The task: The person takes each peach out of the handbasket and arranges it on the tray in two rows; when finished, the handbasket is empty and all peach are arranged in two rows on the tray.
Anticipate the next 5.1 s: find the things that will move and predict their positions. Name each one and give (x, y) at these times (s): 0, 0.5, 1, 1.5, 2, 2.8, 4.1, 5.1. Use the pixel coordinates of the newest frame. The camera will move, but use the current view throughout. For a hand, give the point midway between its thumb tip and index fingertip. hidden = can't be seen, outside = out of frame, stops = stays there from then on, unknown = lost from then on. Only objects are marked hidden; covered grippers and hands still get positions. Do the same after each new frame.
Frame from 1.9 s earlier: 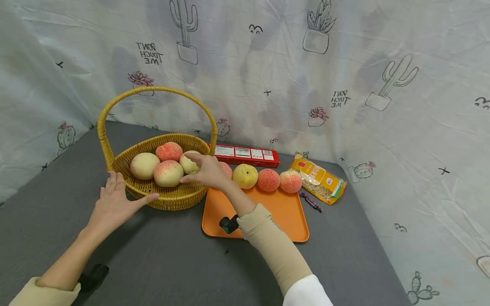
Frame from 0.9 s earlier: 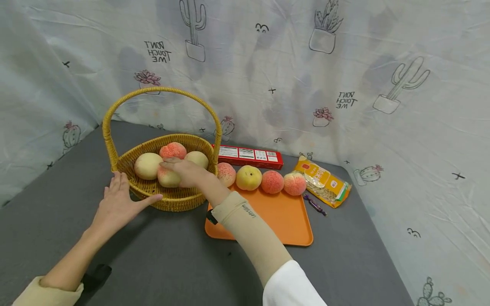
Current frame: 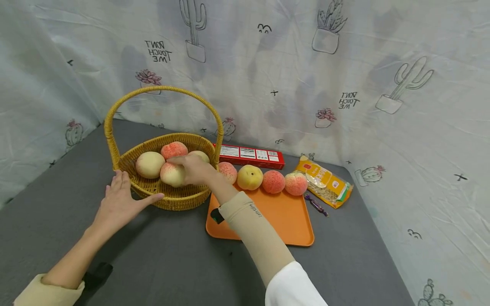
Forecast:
pale yellow peach with pink blush: (173, 173) (184, 167) (203, 173) (225, 183) (229, 194) (223, 204) (219, 201) (219, 201)
right hand: (167, 173) (182, 166) (204, 173) (226, 182) (231, 192) (221, 202) (218, 177) (187, 158)

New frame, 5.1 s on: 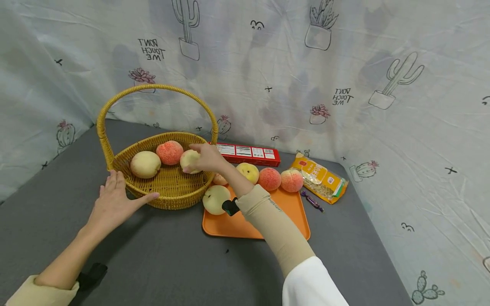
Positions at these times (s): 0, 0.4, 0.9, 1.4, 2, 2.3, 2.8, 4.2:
pale yellow peach with pink blush: (191, 162) (190, 161) (191, 161) (191, 161) (190, 163) (187, 163) (187, 160) (246, 190)
right hand: (181, 158) (185, 159) (186, 159) (185, 161) (186, 165) (183, 166) (185, 159) (249, 188)

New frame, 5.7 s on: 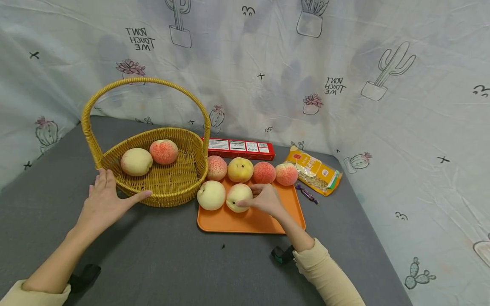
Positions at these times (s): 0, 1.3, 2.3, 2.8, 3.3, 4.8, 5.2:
right hand: (240, 197) (235, 180) (179, 145) (168, 136) (166, 137) (163, 153) (154, 142)

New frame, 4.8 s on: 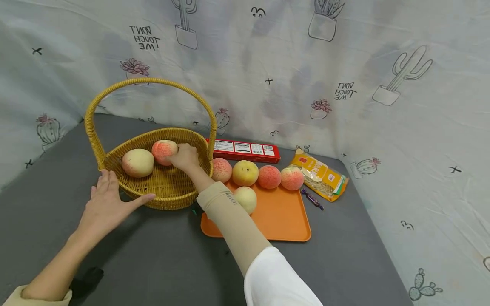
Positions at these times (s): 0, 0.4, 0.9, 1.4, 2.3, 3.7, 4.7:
red-pink peach: (165, 152) (163, 152) (164, 153) (166, 153) (195, 149) (271, 182) (273, 205)
right hand: (166, 154) (158, 144) (160, 152) (164, 153) (195, 146) (273, 181) (271, 203)

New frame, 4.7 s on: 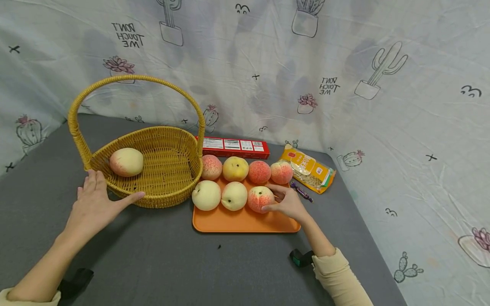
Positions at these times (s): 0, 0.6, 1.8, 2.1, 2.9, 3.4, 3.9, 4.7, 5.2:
half cream, half red peach: (126, 162) (126, 162) (126, 162) (126, 162) (126, 162) (126, 162) (126, 161) (132, 163) (138, 175)
right hand: (261, 198) (263, 190) (219, 170) (204, 164) (155, 147) (138, 154) (124, 154) (121, 159) (129, 167)

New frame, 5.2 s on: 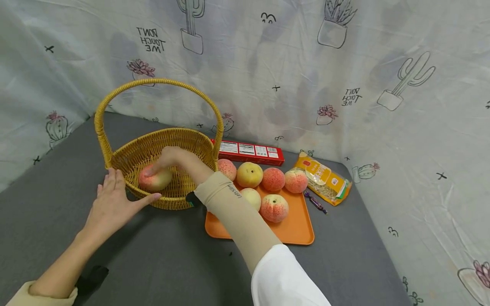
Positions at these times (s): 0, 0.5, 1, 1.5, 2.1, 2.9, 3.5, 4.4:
half cream, half red peach: (155, 177) (160, 180) (180, 168) (211, 167) (246, 176) (296, 189) (309, 206) (304, 212)
right hand: (147, 168) (158, 178) (176, 168) (209, 166) (243, 177) (294, 191) (306, 207) (303, 209)

